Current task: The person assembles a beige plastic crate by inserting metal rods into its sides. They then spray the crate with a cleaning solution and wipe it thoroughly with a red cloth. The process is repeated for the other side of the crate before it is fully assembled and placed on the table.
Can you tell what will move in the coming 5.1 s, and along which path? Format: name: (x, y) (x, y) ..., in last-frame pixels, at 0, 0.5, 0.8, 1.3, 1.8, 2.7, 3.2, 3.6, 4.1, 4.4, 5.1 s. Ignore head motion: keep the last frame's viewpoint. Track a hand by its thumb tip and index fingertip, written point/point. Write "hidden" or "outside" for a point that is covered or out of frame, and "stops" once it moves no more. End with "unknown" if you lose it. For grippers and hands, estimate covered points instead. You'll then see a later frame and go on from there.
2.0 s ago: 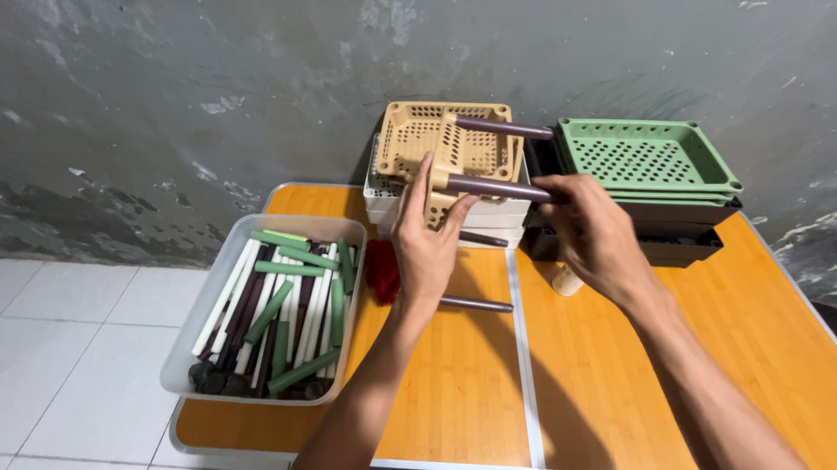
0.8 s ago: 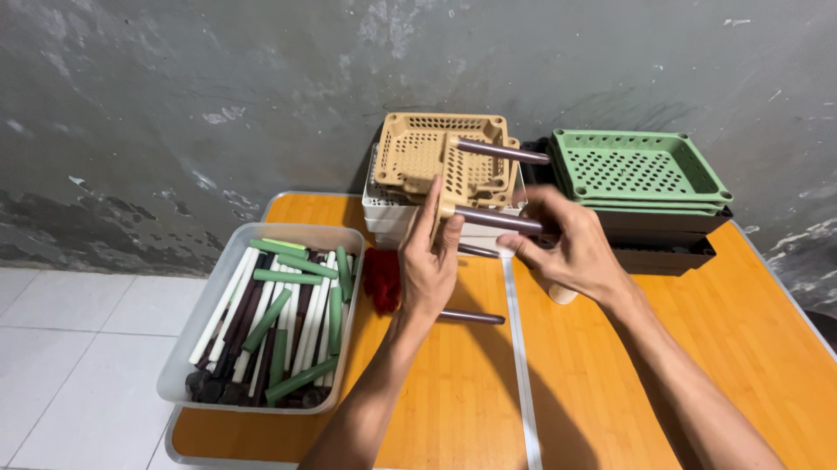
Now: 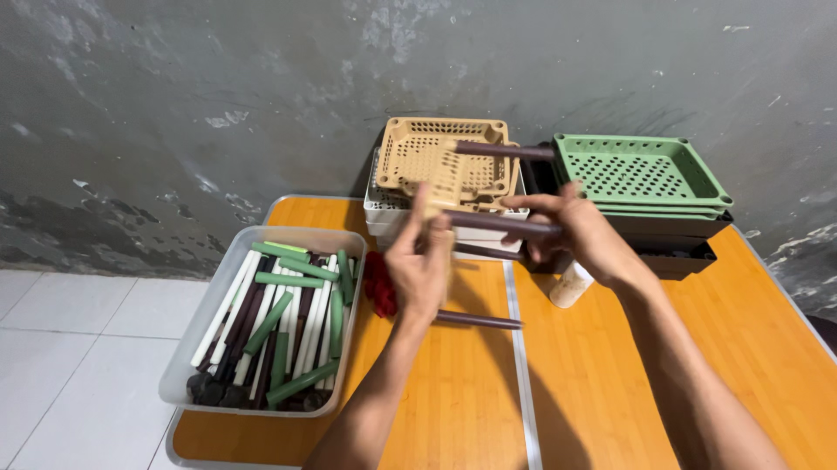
beige perforated tray with brown legs: (442, 209) (438, 228) (456, 232) (475, 252) (477, 288) (469, 305) stops
dark brown rod: (501, 225) (385, 184) (385, 213) (401, 267) (411, 312) (416, 321) stops
beige perforated tray: (441, 151) (441, 151) (441, 151) (441, 151) (441, 151) (441, 151) (441, 151) (441, 151) (441, 151) (441, 151) (439, 135)
left hand: (443, 220)/(421, 188) (344, 216)/(350, 194) (335, 232)/(363, 214) (403, 234)/(406, 240) (420, 289)/(416, 292) (423, 303)/(419, 309) (411, 296)/(407, 296) (410, 268)/(411, 265) (384, 186)/(382, 182) (390, 156)/(377, 155) (391, 138)/(388, 147)
right hand: (565, 183)/(513, 209) (523, 246)/(509, 259) (532, 239)/(513, 240) (552, 243)/(538, 242) (539, 277)/(538, 276) (521, 295)/(521, 301) (533, 294)/(528, 293) (549, 274)/(549, 269) (523, 200)/(523, 200) (508, 157)/(513, 156) (509, 146)/(512, 149)

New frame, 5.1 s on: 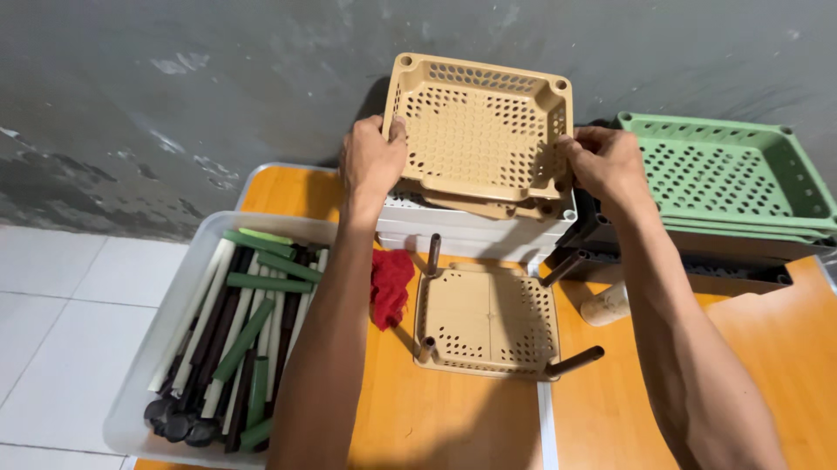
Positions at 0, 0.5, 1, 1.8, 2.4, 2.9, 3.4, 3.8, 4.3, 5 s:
beige perforated tray: (477, 129) (525, 176) (539, 283) (518, 239) (525, 240) (516, 245) (536, 263) (520, 241) (528, 241) (514, 205)
white spray bottle with black trigger: (608, 304) (608, 304) (608, 304) (636, 297) (635, 299) outside outside (797, 400) (701, 410) (756, 432)
left hand: (401, 119)/(395, 130) (383, 145)/(403, 169) (394, 264)/(415, 264) (418, 217)/(441, 220) (430, 218)/(439, 220) (403, 225)/(427, 255) (413, 239)/(435, 242) (406, 226)/(428, 222) (411, 224)/(426, 215) (378, 199)/(408, 191)
right hand: (563, 139)/(564, 141) (652, 203)/(638, 197) (679, 301)/(671, 282) (618, 302)/(665, 274) (604, 304)/(619, 294) (747, 281)/outside (826, 277)/outside (702, 311)/(727, 193) (602, 346)/(602, 265) (646, 348)/(640, 283)

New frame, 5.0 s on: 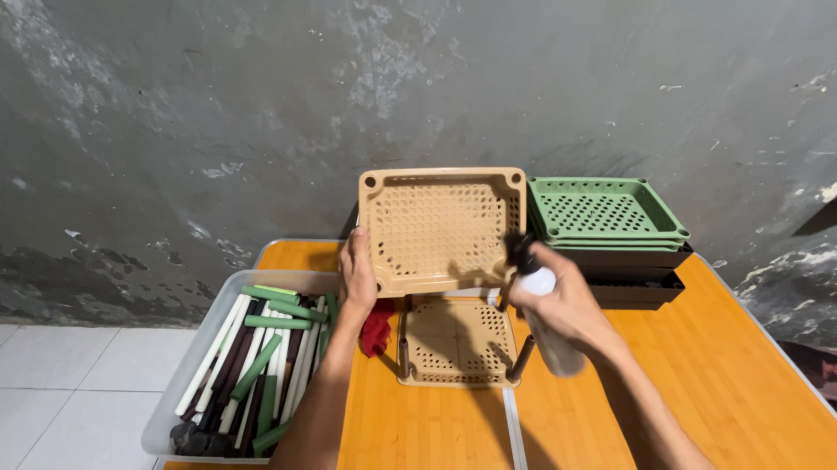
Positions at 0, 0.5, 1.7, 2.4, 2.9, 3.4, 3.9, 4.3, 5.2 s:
beige perforated tray: (442, 231) (432, 224) (431, 230) (432, 234) (433, 241) (435, 244) (416, 229) (415, 224) (504, 214)
white spray bottle with black trigger: (545, 307) (590, 326) (592, 285) (575, 309) stops
left hand: (358, 231)/(378, 230) (345, 230)/(368, 225) (359, 233)/(373, 227) (363, 234)/(380, 230) (353, 242)/(375, 243) (344, 247)/(365, 246) (316, 240)/(340, 234) (305, 234)/(336, 226) (350, 259)/(351, 253)
right hand: (512, 292)/(505, 258) (556, 301)/(567, 256) (577, 269)/(590, 270) (557, 296)/(569, 292) (569, 294)/(621, 264) (534, 245)/(520, 235) (521, 246)/(489, 253) (431, 275)/(423, 275) (568, 216)/(549, 209)

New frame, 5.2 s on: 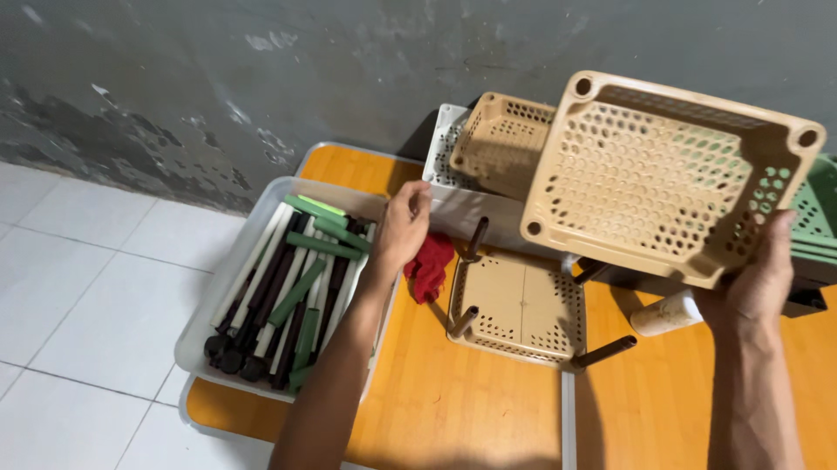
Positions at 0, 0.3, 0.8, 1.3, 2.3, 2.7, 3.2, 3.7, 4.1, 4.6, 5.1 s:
beige perforated tray: (667, 180) (644, 193) (636, 204) (642, 228) (589, 233) (591, 230) (614, 228) (591, 221) (584, 224) (594, 220) (607, 207)
red cloth: (430, 266) (430, 266) (435, 251) (453, 201) (714, 170) (775, 174) (582, 132) (547, 150) (527, 166) (520, 193) (520, 225)
left hand: (426, 192)/(427, 182) (439, 231)/(434, 220) (443, 262)/(436, 228) (458, 204)/(442, 160) (680, 212)/(725, 135) (700, 214)/(816, 167) (548, 179)/(594, 94) (527, 158)/(529, 88) (508, 201)/(529, 139) (516, 229)/(530, 168) (509, 257)/(516, 201)
right hand: (800, 213)/(740, 187) (743, 226)/(707, 196) (728, 234)/(693, 208) (792, 262)/(721, 234) (748, 262)/(694, 244) (754, 256)/(690, 244) (780, 255)/(708, 240) (741, 247)/(677, 240) (720, 249)/(670, 232) (738, 249)/(680, 231) (739, 246)/(683, 227)

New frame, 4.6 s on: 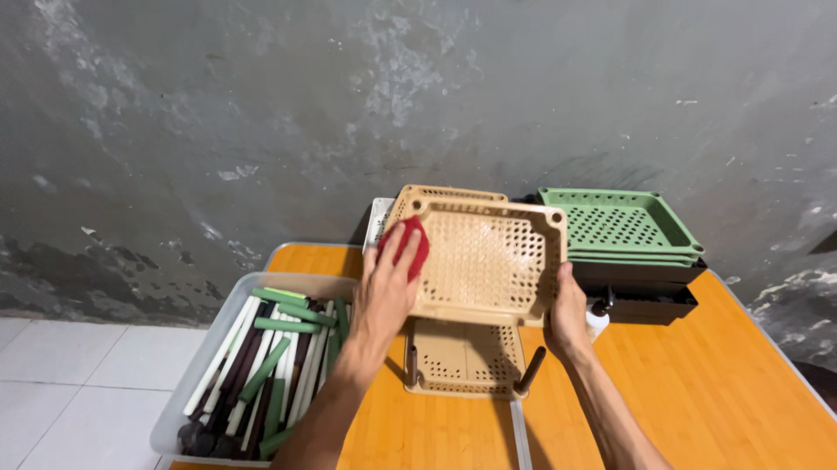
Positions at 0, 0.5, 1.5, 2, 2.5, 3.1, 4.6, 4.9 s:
beige perforated tray: (481, 261) (488, 250) (460, 269) (465, 267) (460, 274) (474, 263) (461, 258) (470, 254)
red cloth: (405, 245) (413, 268) (474, 214) (534, 269) (532, 288) (527, 305) (517, 299) (485, 299)
left hand: (419, 274)/(415, 230) (419, 295)/(412, 253) (485, 241)/(489, 203) (508, 291)/(546, 260) (515, 310)/(549, 283) (517, 324)/(540, 303) (510, 316)/(522, 290) (478, 311)/(482, 310)
right hand: (571, 261)/(540, 257) (571, 259)/(543, 255) (548, 261)/(519, 282) (591, 270)/(533, 261) (593, 274)/(529, 273) (570, 259)/(529, 264) (556, 248)/(523, 260) (561, 251)/(527, 259)

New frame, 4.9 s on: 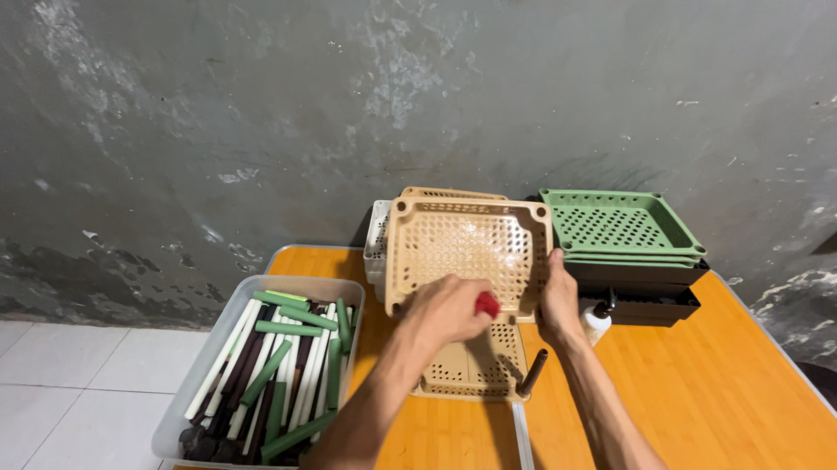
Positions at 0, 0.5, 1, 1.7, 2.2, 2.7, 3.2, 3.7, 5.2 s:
beige perforated tray: (468, 258) (457, 261) (464, 261) (466, 259) (467, 261) (468, 261) (465, 253) (461, 275) (478, 258)
red cloth: (484, 304) (503, 241) (418, 230) (415, 254) (429, 274) (473, 300) (484, 283) (473, 318) (432, 243)
left hand: (477, 317)/(480, 316) (482, 273)/(518, 238) (412, 256)/(435, 219) (414, 277)/(411, 244) (416, 286)/(418, 264) (465, 313)/(465, 287) (493, 310)/(482, 269) (375, 248)/(397, 255) (382, 251)/(398, 245)
right hand: (559, 256)/(526, 264) (549, 251)/(519, 264) (550, 250)/(523, 269) (558, 253)/(528, 271) (558, 254)/(531, 275) (559, 252)/(529, 274) (558, 252)/(526, 266) (548, 260)/(518, 277) (436, 265)/(431, 227)

